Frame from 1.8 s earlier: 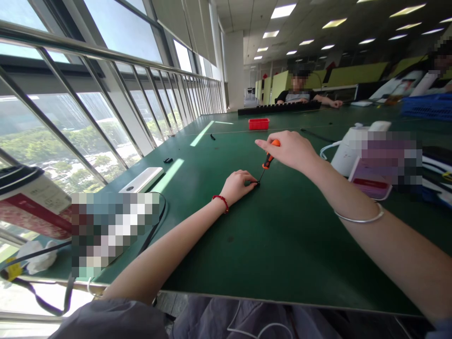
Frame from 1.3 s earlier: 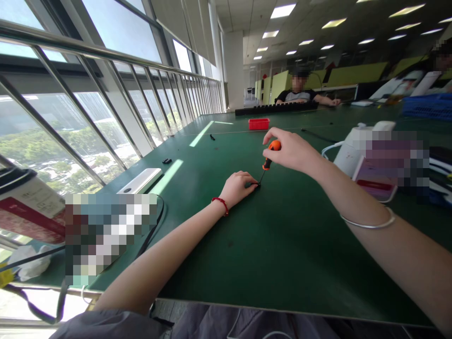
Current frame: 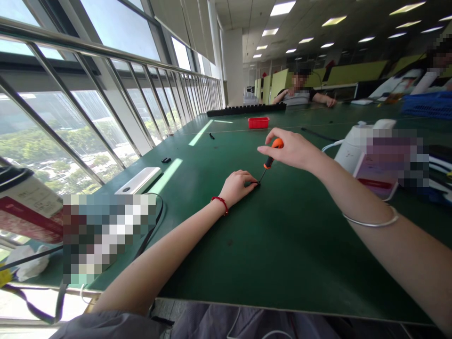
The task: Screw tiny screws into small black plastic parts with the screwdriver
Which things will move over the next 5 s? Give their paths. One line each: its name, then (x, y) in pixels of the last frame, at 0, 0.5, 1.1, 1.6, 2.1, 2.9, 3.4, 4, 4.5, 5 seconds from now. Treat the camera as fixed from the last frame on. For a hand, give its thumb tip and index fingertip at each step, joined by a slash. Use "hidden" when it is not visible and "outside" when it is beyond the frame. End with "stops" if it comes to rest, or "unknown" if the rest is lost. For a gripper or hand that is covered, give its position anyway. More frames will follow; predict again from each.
orange and black screwdriver: (270, 159) (272, 161) (271, 174) (270, 180) (268, 185) stops
small black plastic part: (256, 184) (256, 183) (253, 184) (257, 184) (257, 188) (218, 167) (180, 175) stops
left hand: (256, 185)/(258, 185) (256, 184)/(257, 185) (255, 183)/(257, 183) (256, 184)/(258, 183) (257, 190)/(257, 189) (218, 171)/(218, 172) (182, 177)/(179, 178) (180, 175)/(175, 176) (180, 174)/(176, 176) (184, 175)/(181, 177)
right hand: (262, 149)/(268, 148) (260, 148)/(267, 155) (263, 176)/(263, 175) (263, 187)/(262, 183) (261, 190)/(260, 189) stops

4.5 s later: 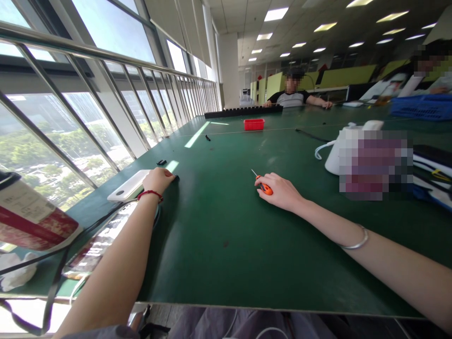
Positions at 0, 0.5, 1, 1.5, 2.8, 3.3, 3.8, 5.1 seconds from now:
orange and black screwdriver: (263, 185) (263, 184) (267, 179) (269, 190) (270, 191) (273, 164) (258, 157) (265, 157)
small black plastic part: (175, 177) (177, 178) (248, 188) (239, 185) (243, 187) (250, 189) stops
left hand: (176, 176)/(172, 178) (180, 177)/(177, 179) (249, 191)/(250, 189) (242, 188)/(242, 186) (242, 190)/(247, 188) (250, 191)/(255, 190) (252, 190)/(255, 187) (249, 189)/(250, 190)
right hand: (259, 191)/(257, 189) (259, 191)/(256, 189) (263, 184)/(260, 178) (260, 190)/(262, 192) (258, 189)/(265, 191) (269, 166)/(276, 154) (249, 143)/(257, 150) (258, 144)/(266, 151)

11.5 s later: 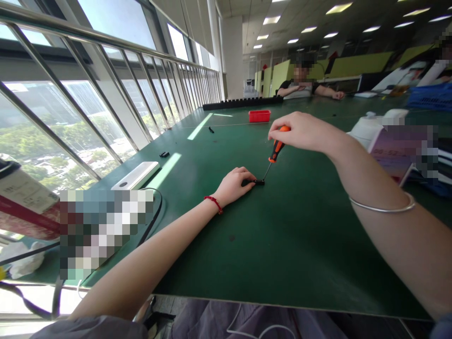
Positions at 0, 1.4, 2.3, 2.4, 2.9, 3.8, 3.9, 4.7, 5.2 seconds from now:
right hand: (269, 137)/(273, 142) (267, 138)/(273, 147) (269, 144)/(271, 141) (267, 142)/(273, 143) (264, 136)/(276, 145) (266, 136)/(275, 142) (267, 139)/(273, 139) (270, 137)/(271, 135) (260, 141)/(269, 147)

